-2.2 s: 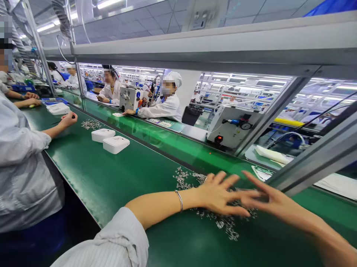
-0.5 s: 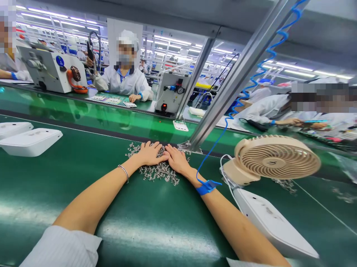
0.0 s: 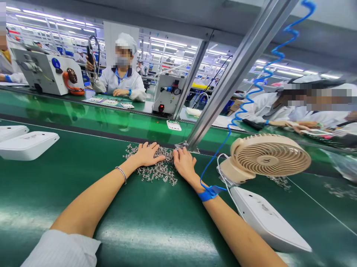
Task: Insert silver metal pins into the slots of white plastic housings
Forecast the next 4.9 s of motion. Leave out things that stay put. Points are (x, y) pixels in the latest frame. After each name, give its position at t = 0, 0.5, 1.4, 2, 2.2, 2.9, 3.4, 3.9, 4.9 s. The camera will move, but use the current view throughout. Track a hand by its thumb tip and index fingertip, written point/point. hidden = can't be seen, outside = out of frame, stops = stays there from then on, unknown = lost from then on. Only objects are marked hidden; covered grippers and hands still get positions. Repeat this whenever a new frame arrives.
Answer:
right hand: (174, 151)/(174, 152) (192, 146)/(183, 154) (168, 154)/(165, 152) (169, 154)/(167, 152) (169, 154)/(169, 150) (171, 155)/(169, 156) (171, 155)/(167, 155) (171, 155)/(168, 157) (169, 157)/(168, 160)

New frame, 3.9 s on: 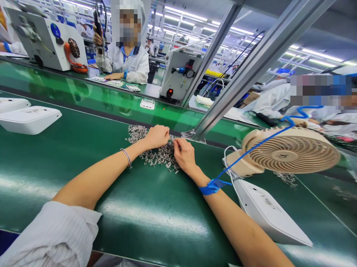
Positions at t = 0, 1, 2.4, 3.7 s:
pile of silver metal pins: (158, 154) (155, 151) (162, 152) (157, 141)
white plastic housing: (270, 212) (270, 212) (270, 212) (181, 205)
left hand: (168, 135)/(165, 137) (156, 137)/(153, 138) (170, 140)/(172, 145) unknown
right hand: (176, 141)/(172, 143) (173, 144)/(171, 146) (187, 140)/(189, 143) (183, 234)/(182, 188)

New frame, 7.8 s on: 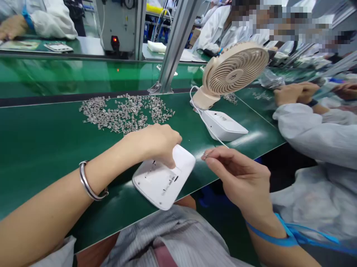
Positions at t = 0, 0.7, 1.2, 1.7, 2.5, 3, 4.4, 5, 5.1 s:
white plastic housing: (164, 177) (168, 156) (167, 156) (167, 155) (166, 155) (146, 181) outside stops
white plastic housing: (224, 125) (224, 125) (224, 125) (224, 125) (224, 125) (225, 123) (177, 167) (147, 157) (128, 154)
silver metal pin: (202, 158) (186, 152) (186, 152) hidden hidden hidden hidden hidden hidden
left hand: (170, 165)/(172, 150) (188, 199)/(191, 173) (192, 195)/(194, 170) (192, 192)/(195, 165) (187, 189)/(190, 165) (184, 203)/(180, 186) (142, 177)/(159, 161) (155, 182)/(159, 155) (146, 171)/(146, 150)
right hand: (207, 159)/(208, 160) (190, 151)/(186, 153) (191, 152)/(188, 156) (195, 157)/(188, 154) (186, 148)/(186, 146) (222, 125)/(239, 121) (164, 124)/(157, 123) (164, 117)/(165, 118) (163, 117)/(165, 119)

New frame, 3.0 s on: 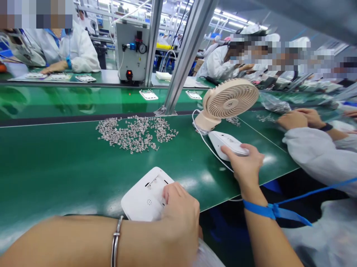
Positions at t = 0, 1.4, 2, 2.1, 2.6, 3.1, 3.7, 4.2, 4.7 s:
white plastic housing: (150, 197) (4, 158) stops
white plastic housing: (228, 145) (179, 185) (152, 173) (135, 169) (141, 173) (144, 175) (143, 174) stops
silver metal pin: hidden hidden (168, 137) (168, 139) (157, 152) (158, 152) (153, 161) (152, 162) hidden
left hand: (186, 225)/(182, 206) (146, 192)/(162, 178) (158, 199)/(163, 172) (150, 187)/(151, 167) (151, 191)/(157, 171) (158, 196)/(162, 172) (162, 197)/(161, 174) (165, 200)/(161, 173) (159, 191)/(159, 170)
right hand: (225, 147)/(242, 144) (168, 143)/(163, 142) (168, 138)/(170, 138) (167, 138)/(170, 139) (158, 150)/(162, 149) (160, 151)/(155, 148) (158, 159)/(154, 165) (157, 159)/(155, 166) (162, 160)/(155, 163)

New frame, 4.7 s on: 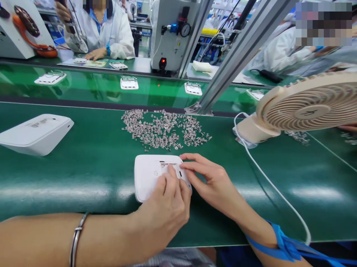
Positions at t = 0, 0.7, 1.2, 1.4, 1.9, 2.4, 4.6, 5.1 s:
white plastic housing: (161, 177) (158, 177) (143, 180) (106, 165) (46, 136) (49, 135) stops
white plastic housing: hidden hidden hidden hidden hidden hidden (261, 171) (185, 192)
left hand: (178, 200)/(182, 177) (180, 201)/(182, 176) (165, 197)/(165, 173) (134, 162)/(135, 162) (98, 123)/(92, 119) (159, 145)/(154, 127) (136, 111)/(130, 107) (145, 103)/(144, 103)
right hand: (187, 167)/(178, 168) (182, 169)/(173, 170) (177, 156)/(184, 167) (181, 154)/(183, 162) (176, 160)/(176, 162) (166, 163)/(165, 148) (258, 185)/(272, 162) (215, 149)/(213, 131)

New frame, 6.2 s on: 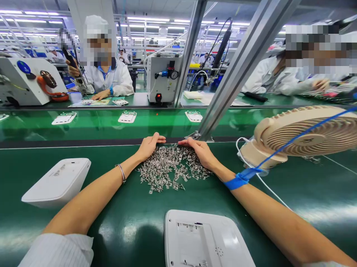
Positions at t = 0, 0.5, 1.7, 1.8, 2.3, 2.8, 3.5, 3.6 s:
pile of silver metal pins: (171, 165) (169, 166) (178, 170) (178, 171) (175, 169) stops
white plastic housing: (205, 241) (205, 241) (205, 241) (205, 241) (205, 241) (198, 245) (172, 207) (171, 207)
left hand: (157, 132)/(165, 138) (164, 137)/(170, 142) (170, 188)/(172, 148) (164, 194)/(171, 148) (178, 194)/(182, 156) (190, 237)/(213, 220) (188, 253)/(197, 221) (188, 248)/(196, 217)
right hand: (187, 136)/(178, 142) (180, 137)/(172, 145) (180, 174)/(185, 151) (195, 163)/(194, 154) (200, 178)/(196, 179) (202, 174)/(199, 177) (197, 186)/(195, 182) (197, 187)/(196, 184)

